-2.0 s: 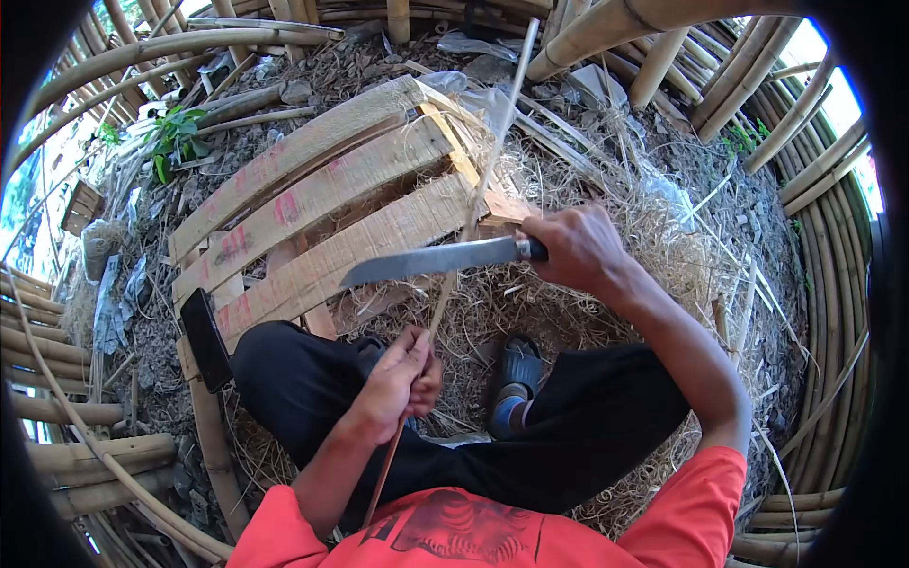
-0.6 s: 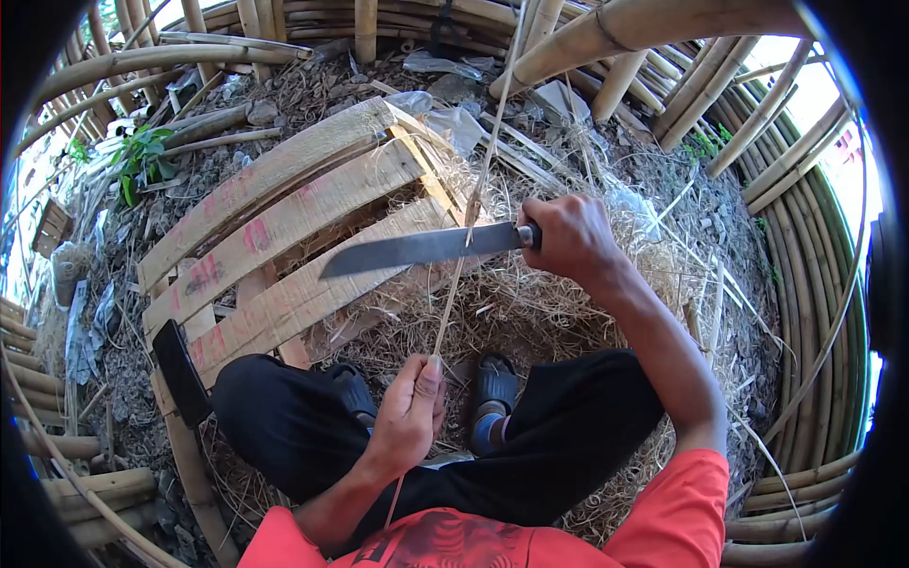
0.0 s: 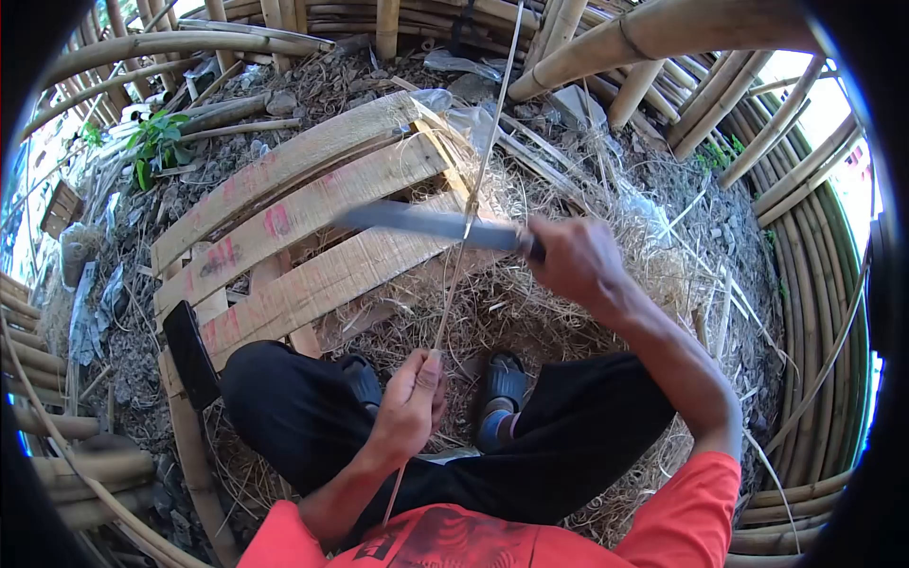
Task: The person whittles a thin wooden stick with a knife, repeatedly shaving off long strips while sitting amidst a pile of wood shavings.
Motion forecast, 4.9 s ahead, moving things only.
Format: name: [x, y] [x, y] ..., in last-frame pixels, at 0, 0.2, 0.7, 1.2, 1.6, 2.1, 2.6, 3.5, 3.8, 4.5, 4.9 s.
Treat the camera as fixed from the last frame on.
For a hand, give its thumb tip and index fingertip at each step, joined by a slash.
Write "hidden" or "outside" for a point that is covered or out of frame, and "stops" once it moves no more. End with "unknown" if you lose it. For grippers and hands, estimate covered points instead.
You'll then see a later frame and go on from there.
long steel knife with black handle: [447, 226] [464, 215] [461, 214] [426, 329] [455, 227] [458, 237] [426, 264] [480, 199] [448, 251] [425, 256] [439, 244]
thin bamboo stick: [457, 273] [472, 284] [475, 271] [473, 265] [471, 276] [439, 285] [438, 295] [425, 281] [439, 282] stops
left hand: [435, 356]/[438, 379] [450, 375]/[451, 395] [449, 364]/[453, 385] [446, 356]/[450, 372] [441, 365]/[447, 384] [410, 368]/[418, 387] [408, 383]/[411, 402] [391, 374]/[399, 398] [415, 375]/[417, 394] [414, 375]/[419, 390] [407, 378]/[412, 397]
right hand: [530, 260]/[534, 256] [531, 231]/[546, 230] [546, 234]/[554, 235] [510, 285]/[518, 285] [538, 243]/[545, 241] [524, 258]/[537, 251] [495, 276]/[504, 268] [533, 231]/[539, 230] [514, 265]/[517, 258] [501, 266]/[506, 261] [508, 259]/[513, 257]

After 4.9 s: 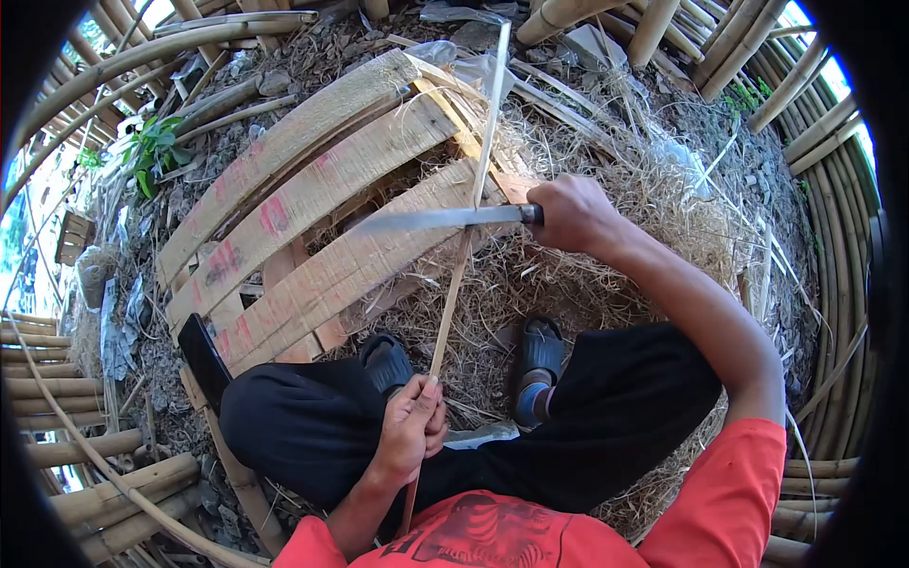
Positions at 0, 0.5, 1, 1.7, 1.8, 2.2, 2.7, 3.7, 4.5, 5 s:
long steel knife with black handle: [457, 217] [482, 183] [550, 168] [495, 266] [486, 282] [514, 199] [556, 215] [558, 123] [600, 127] [564, 193]
thin bamboo stick: [459, 270] [453, 283] [487, 263] [488, 246] [508, 240] [493, 255] [504, 322] [514, 286] [521, 296] [523, 290]
left hand: [431, 382]/[438, 401] [418, 408]/[425, 425] [412, 454]/[418, 469] [446, 408]/[449, 429] [458, 412]/[458, 431] [443, 433]/[442, 456] [428, 456]/[437, 471] [432, 470]/[426, 485] [438, 454]/[432, 471] [444, 456]/[438, 473]
right hand: [539, 228]/[544, 225] [574, 198]/[578, 202] [628, 193]/[635, 199] [595, 252]/[596, 247] [585, 248]/[586, 240] [618, 191]/[613, 194] [618, 205]/[621, 199] [635, 150]/[635, 148] [647, 152]/[656, 165] [621, 177]/[625, 178]

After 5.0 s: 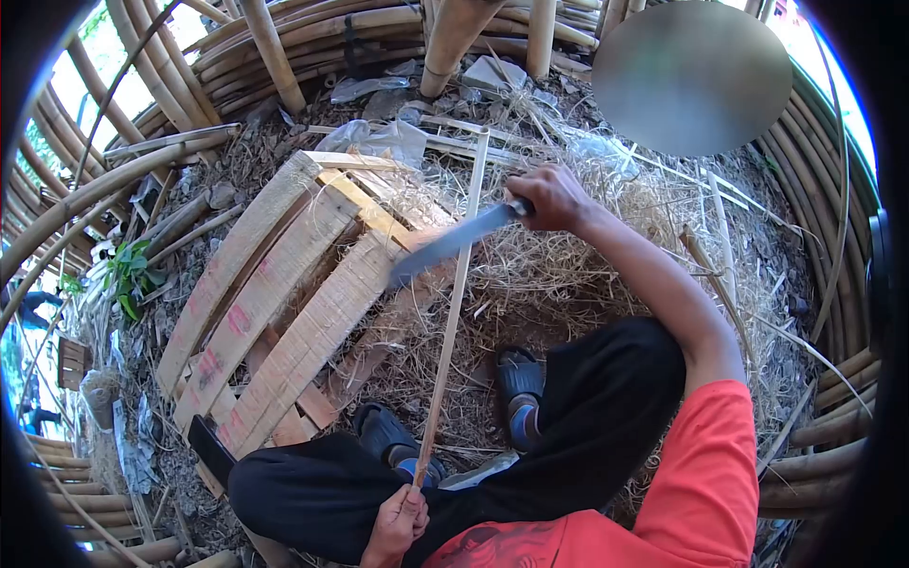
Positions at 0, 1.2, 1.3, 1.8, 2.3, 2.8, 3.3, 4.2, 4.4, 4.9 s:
long steel knife with black handle: [466, 234] [540, 126] [511, 169] [388, 357] [412, 310] [439, 226] [472, 194] [442, 196] [428, 238] [466, 166]
thin bamboo stick: [449, 334] [443, 335] [438, 332] [414, 317] [420, 331] [415, 353] [432, 363] [402, 349] [404, 337] [448, 319]
left hand: [415, 495]/[418, 512] [417, 474]/[428, 489] [419, 463]/[429, 473] [416, 412]/[422, 411] [418, 437]/[417, 435] [411, 478]/[408, 476] [412, 501]/[411, 497] [401, 446]/[412, 450] [401, 437]/[411, 443] [428, 436]/[433, 435]
right hand: [513, 199]/[519, 198] [558, 175]/[567, 177] [532, 200]/[544, 197] [483, 330]/[485, 312] [501, 263]/[508, 259] [524, 207]/[528, 214] [548, 185]/[551, 183] [506, 221]/[513, 217] [505, 240]/[511, 231] [540, 173]/[547, 178]

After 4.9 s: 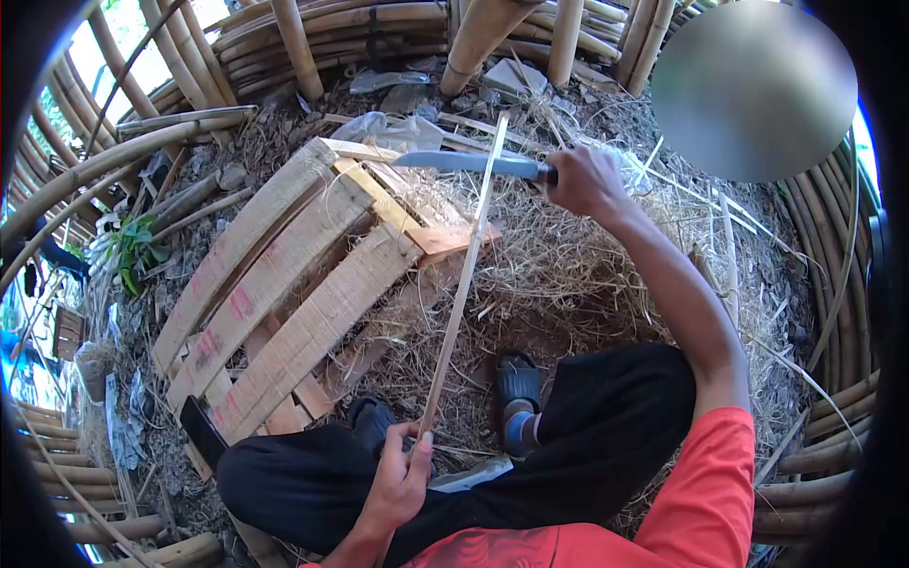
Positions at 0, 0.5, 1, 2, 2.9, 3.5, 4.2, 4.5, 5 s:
long steel knife with black handle: [483, 165] [444, 307] [491, 166] [561, 115] [553, 128] [373, 393] [396, 343] [461, 164] [504, 163]
thin bamboo stick: [454, 319] [448, 335] [450, 325] [448, 317] [483, 336] [396, 342] [388, 331] [399, 335] [444, 334]
left hand: [426, 438]/[430, 436] [421, 446]/[416, 443] [420, 449]/[418, 442] [422, 442]/[424, 444] [424, 461]/[440, 479] [380, 425]/[404, 440] [379, 415]/[398, 434] [390, 422]/[406, 446] [413, 477]/[425, 493]
right hand: [557, 178]/[564, 184] [516, 241]/[528, 243] [540, 197]/[549, 206] [569, 167]/[582, 181] [529, 170]/[530, 189] [461, 357]/[462, 336] [478, 282]/[477, 278] [534, 184]/[539, 190] [562, 196]/[563, 194]

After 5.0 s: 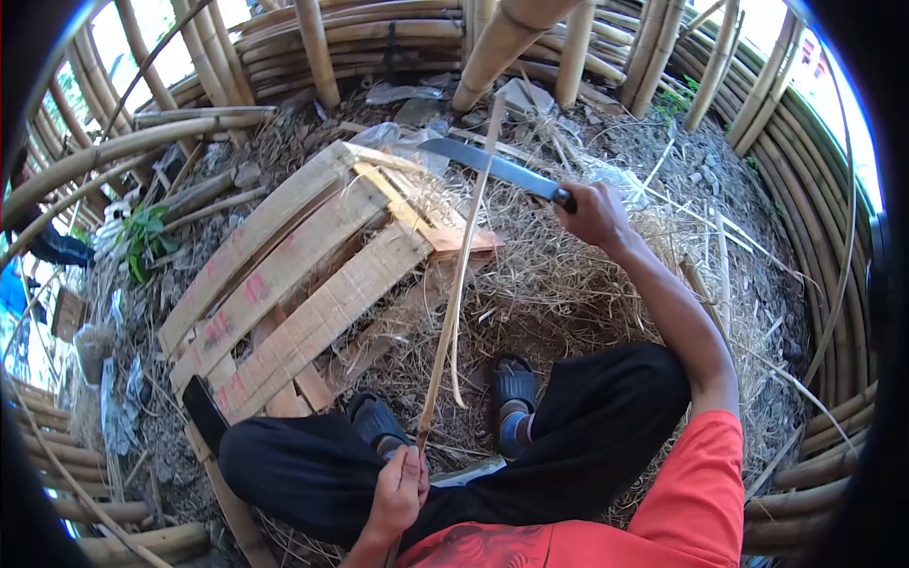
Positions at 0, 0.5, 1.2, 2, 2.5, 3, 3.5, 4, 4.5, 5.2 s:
long steel knife with black handle: [508, 172] [504, 185] [478, 216] [439, 263] [383, 360] [410, 315] [490, 170] [515, 172] [632, 145] [412, 207]
thin bamboo stick: [449, 319] [445, 329] [450, 348] [403, 310] [416, 308] [423, 287] [464, 304] [471, 314] [467, 317] [425, 316]
left hand: [413, 453]/[423, 471] [413, 448]/[422, 468] [407, 461]/[420, 477] [392, 392]/[402, 406] [399, 378]/[418, 401] [407, 378]/[420, 404] [431, 420]/[440, 441] [422, 476]/[433, 494] [416, 483]/[422, 503] [404, 385]/[420, 415]
right hand: [559, 203]/[560, 202] [557, 225]/[555, 220] [648, 177]/[653, 175] [513, 252]/[519, 246] [469, 327]/[466, 312] [490, 278]/[488, 266] [545, 205]/[549, 211] [576, 190]/[579, 190] [633, 167]/[641, 178] [464, 257]/[490, 255]

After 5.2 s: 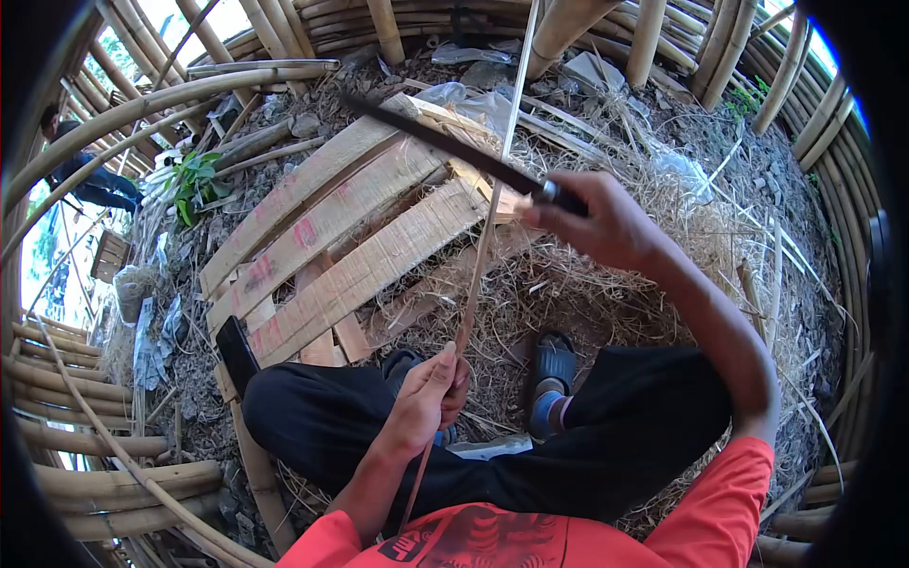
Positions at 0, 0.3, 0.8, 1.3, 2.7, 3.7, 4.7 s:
long steel knife with black handle: [476, 159] [426, 291] [434, 299] [488, 213] [699, 126] [466, 297] [443, 352]
thin bamboo stick: [477, 277] [468, 274] [473, 259] [481, 264] [500, 298] [493, 268] [485, 284]
left hand: [445, 347]/[456, 382] [438, 342]/[457, 373] [450, 354]/[455, 379] [454, 359]/[457, 387] [431, 458]/[435, 481] [459, 375]/[468, 398] [458, 351]/[467, 388]
right hand: [526, 218]/[553, 221] [515, 294]/[535, 272] [533, 277]/[545, 264] [584, 213]/[586, 219] [704, 162]/[715, 175] [552, 262]/[557, 254] [530, 309]/[528, 289]

